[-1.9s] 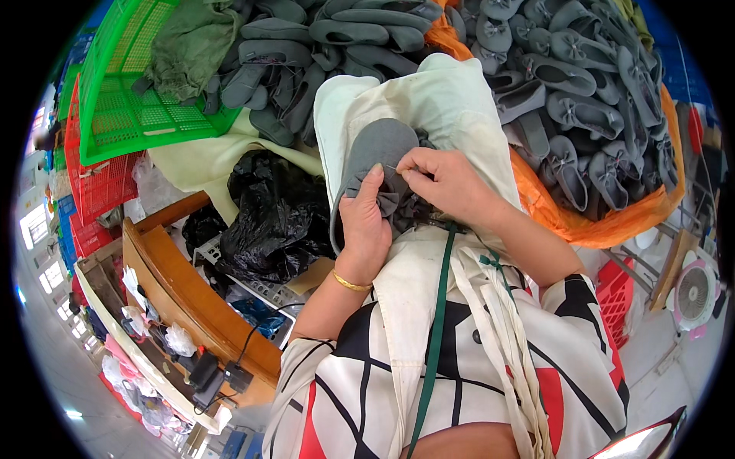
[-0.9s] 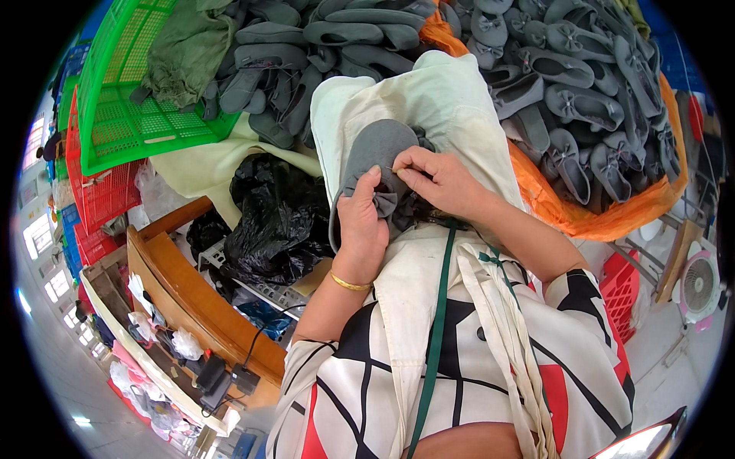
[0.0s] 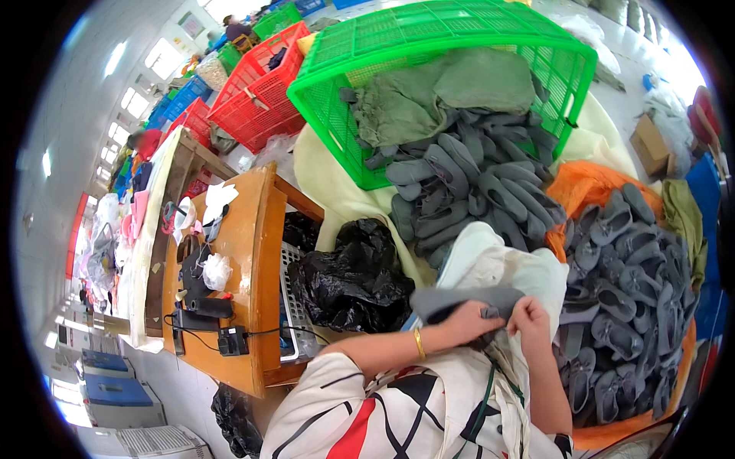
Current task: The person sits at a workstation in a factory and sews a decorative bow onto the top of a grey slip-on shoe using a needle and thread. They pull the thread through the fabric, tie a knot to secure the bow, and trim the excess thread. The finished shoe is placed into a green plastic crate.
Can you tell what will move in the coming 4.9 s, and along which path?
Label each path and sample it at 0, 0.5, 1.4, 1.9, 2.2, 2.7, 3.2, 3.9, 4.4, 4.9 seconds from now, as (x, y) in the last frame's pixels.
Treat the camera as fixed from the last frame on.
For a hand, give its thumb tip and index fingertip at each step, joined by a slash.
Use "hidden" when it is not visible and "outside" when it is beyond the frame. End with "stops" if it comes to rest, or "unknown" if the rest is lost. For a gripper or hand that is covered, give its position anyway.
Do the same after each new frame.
grey slip-on shoe: (459, 303) (493, 305) (493, 310) (492, 316) stops
grey fabric bow: (490, 312) (492, 323) hidden hidden hidden hidden hidden (494, 330) (488, 329) (487, 330)
sewing needle with thread: (529, 324) (548, 333) (566, 355) (561, 350) (556, 348) hidden hidden hidden (499, 332) (496, 334)
left hand: (500, 323)/(490, 327) (480, 334)/(482, 322) (486, 337)/(492, 326) (491, 339)/(493, 329) (492, 345)/(493, 330) (495, 343)/(494, 330) (495, 337)/(489, 336) (486, 327)/(488, 335) stops
right hand: (516, 309)/(517, 310) (570, 323)/(566, 331) (594, 343)/(587, 351) (587, 344)/(581, 351) (586, 344)/(580, 350) (588, 343)/(581, 348) (586, 352)/(583, 354) (536, 353)/(534, 351) (503, 341)/(501, 336) unknown

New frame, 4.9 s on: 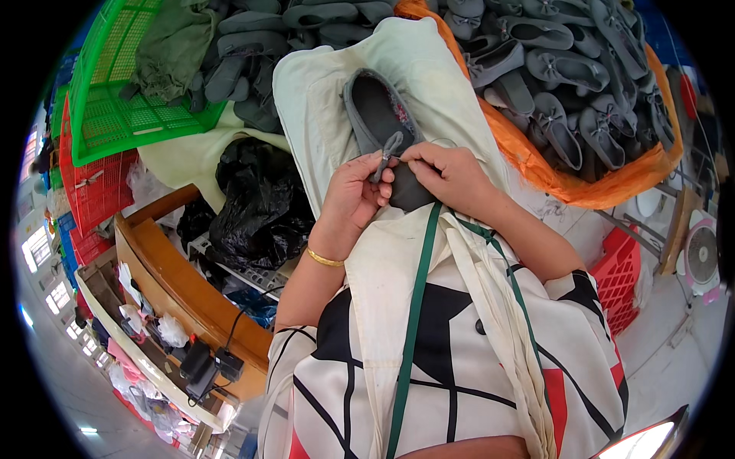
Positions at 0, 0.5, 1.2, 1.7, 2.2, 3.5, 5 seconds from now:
grey slip-on shoe: (387, 135) (387, 136) (386, 131) (384, 132) (385, 130) (370, 123) (373, 125)
grey fabric bow: (387, 154) (387, 154) (407, 157) (410, 157) (412, 157) (394, 163) (401, 177)
sewing needle with thread: (399, 153) (397, 158) hidden hidden hidden (386, 140) (399, 164)
left hand: (377, 154)/(391, 160) (377, 154)/(390, 161) (396, 166)/(399, 160) (400, 167)/(403, 162) (398, 167)/(402, 160) (385, 170)/(386, 166) (388, 189)/(391, 177)

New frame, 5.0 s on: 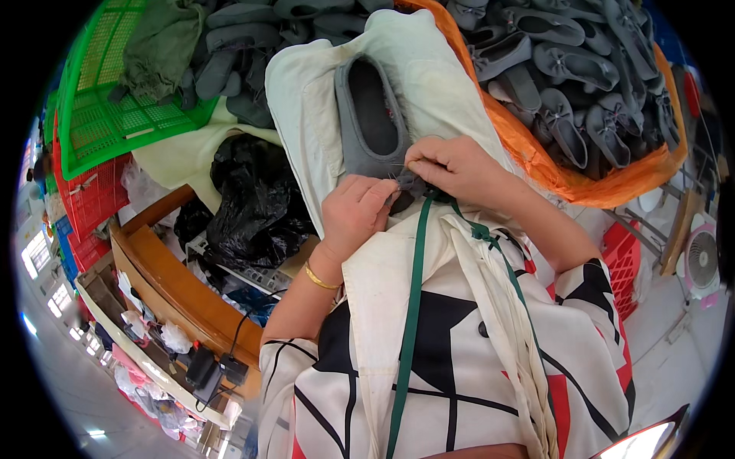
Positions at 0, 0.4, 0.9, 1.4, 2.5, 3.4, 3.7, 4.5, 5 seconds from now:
grey fabric bow: (404, 184) (402, 181) (401, 180) (400, 180) hidden (398, 179) (393, 181) (391, 180) (386, 184)
sewing needle with thread: (402, 171) (398, 170) (396, 169) (393, 168) hidden (399, 132) (399, 176) (398, 179) (391, 176)
left hand: (391, 197)/(393, 186) (389, 196)/(393, 185) (388, 195)/(392, 185) (389, 196)/(393, 184) (387, 194)/(392, 184) (389, 187)/(385, 178) (385, 187)/(379, 178) (384, 188)/(378, 180) (385, 192)/(382, 184)
right hand: (420, 165)/(414, 162) (416, 169)/(407, 165) (417, 169)/(407, 167) (409, 167)/(401, 163) (381, 170)/(385, 167) (417, 129)/(410, 129) (414, 180)/(412, 176) (418, 194)/(419, 187) (401, 184)/(410, 178)

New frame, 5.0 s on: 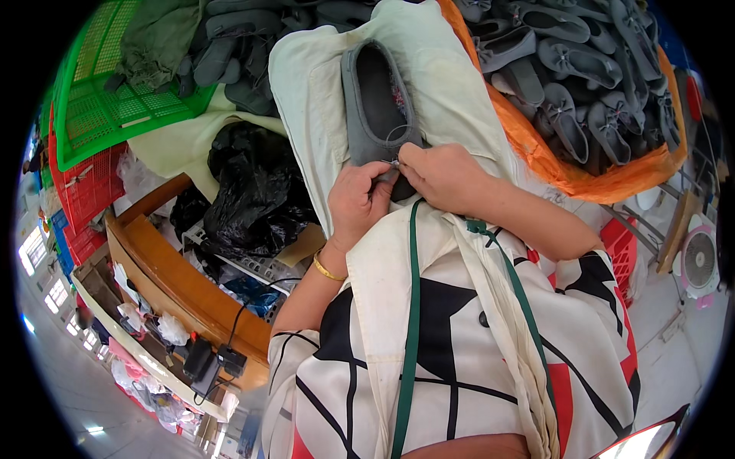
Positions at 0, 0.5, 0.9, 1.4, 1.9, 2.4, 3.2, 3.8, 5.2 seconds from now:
grey slip-on shoe: (380, 115) (377, 116) (377, 111) (370, 113) (383, 117) (383, 117) (376, 118) (380, 121) (330, 139)
grey fabric bow: (390, 171) (389, 179) (393, 180) (393, 179) (398, 167) (401, 168) (398, 167) (396, 163) (302, 116)
sewing needle with thread: (396, 163) (390, 153) (383, 143) (373, 129) (456, 85) (426, 95) (376, 113) (372, 78) (342, 83)
left hand: (390, 179)/(387, 171) (389, 184)/(389, 171) (387, 187)/(393, 171) (387, 184)/(391, 170) (390, 176)/(388, 162) (391, 176)/(390, 164) (391, 174)/(389, 163) (388, 169)/(379, 171) (279, 122)/(280, 146)
right hand: (406, 172)/(415, 166) (394, 159)/(402, 153) (393, 156)/(399, 153) (367, 107)/(375, 125) (480, 61)/(455, 65) (444, 93)/(430, 83) (376, 126)/(403, 128) (376, 90)/(394, 103) (353, 90)/(354, 78)

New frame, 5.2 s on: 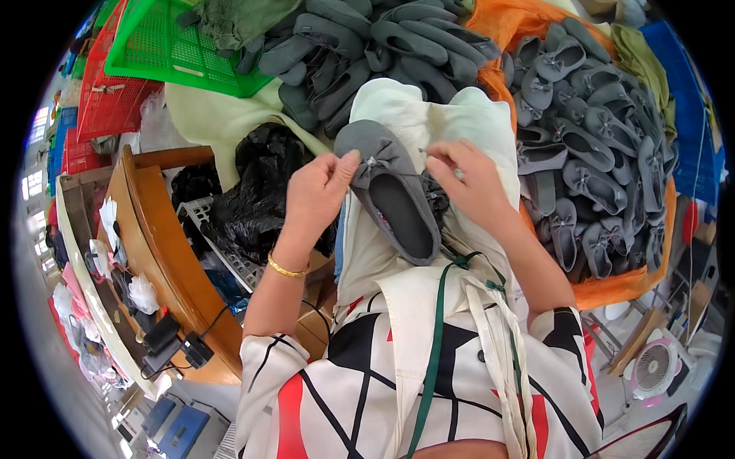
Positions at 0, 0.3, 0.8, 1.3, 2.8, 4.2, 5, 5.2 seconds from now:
grey fabric bow: (373, 162) (383, 165) (388, 166) (390, 173) (386, 159) (381, 164) stops
sewing needle with thread: (424, 153) hidden hidden hidden (437, 181) (392, 168) (389, 166) hidden
left hand: (354, 158)/(340, 177) (376, 175)/(364, 173) (384, 180)/(376, 169) (386, 185)/(379, 180) (375, 162)/(364, 162) (377, 155)/(372, 158) (375, 150)/(375, 158) (374, 149)/(375, 156)
right hand: (432, 164)/(434, 153) (396, 173)/(397, 157) (404, 176)/(400, 157) (401, 175)/(401, 162) (459, 171)/(455, 182) (406, 177)/(404, 171) (397, 170)/(400, 165) (400, 170)/(401, 166)

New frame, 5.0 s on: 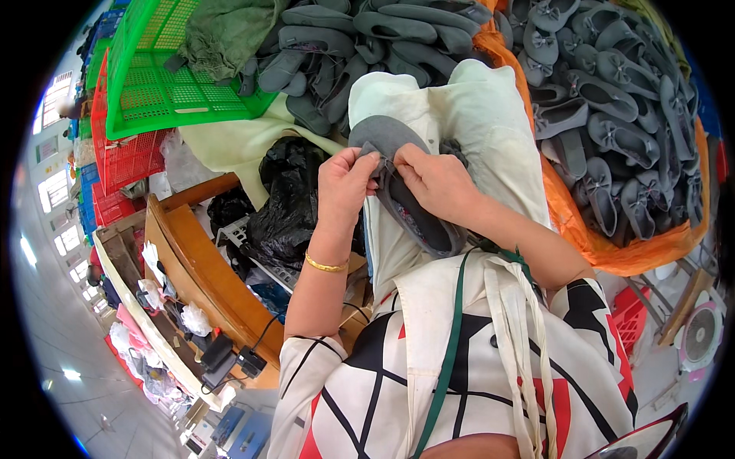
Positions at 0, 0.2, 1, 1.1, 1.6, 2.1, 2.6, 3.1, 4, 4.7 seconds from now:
grey slip-on shoe: (404, 190) (406, 191) (404, 192) (402, 191) (411, 195) (407, 191) (401, 187) (408, 184) (407, 209) (431, 249)
grey fabric bow: (382, 165) (381, 165) (380, 162) (378, 161) (371, 153) (372, 163) (373, 153) (369, 142) (414, 154) hidden
sewing needle with thread: (393, 165) hidden hidden hidden hidden (389, 130) (551, 70) (525, 91) (438, 164) (474, 235)
left hand: (375, 153)/(377, 160) (374, 152)/(377, 158) (372, 151)/(376, 161) (373, 151)/(377, 161) (380, 153)/(381, 161) (353, 162)/(363, 183) (361, 156)/(357, 163) (383, 170)/(381, 138) (401, 161)/(410, 140) (462, 203)/(449, 210)
right hand: (402, 168)/(404, 161) (404, 167)/(405, 163) (399, 164)/(403, 157) (395, 157)/(400, 151) (384, 141)/(390, 143) (390, 112)/(385, 126) (557, 73)/(552, 78) (423, 139)/(416, 131) (442, 150)/(435, 178) (477, 249)/(481, 246)

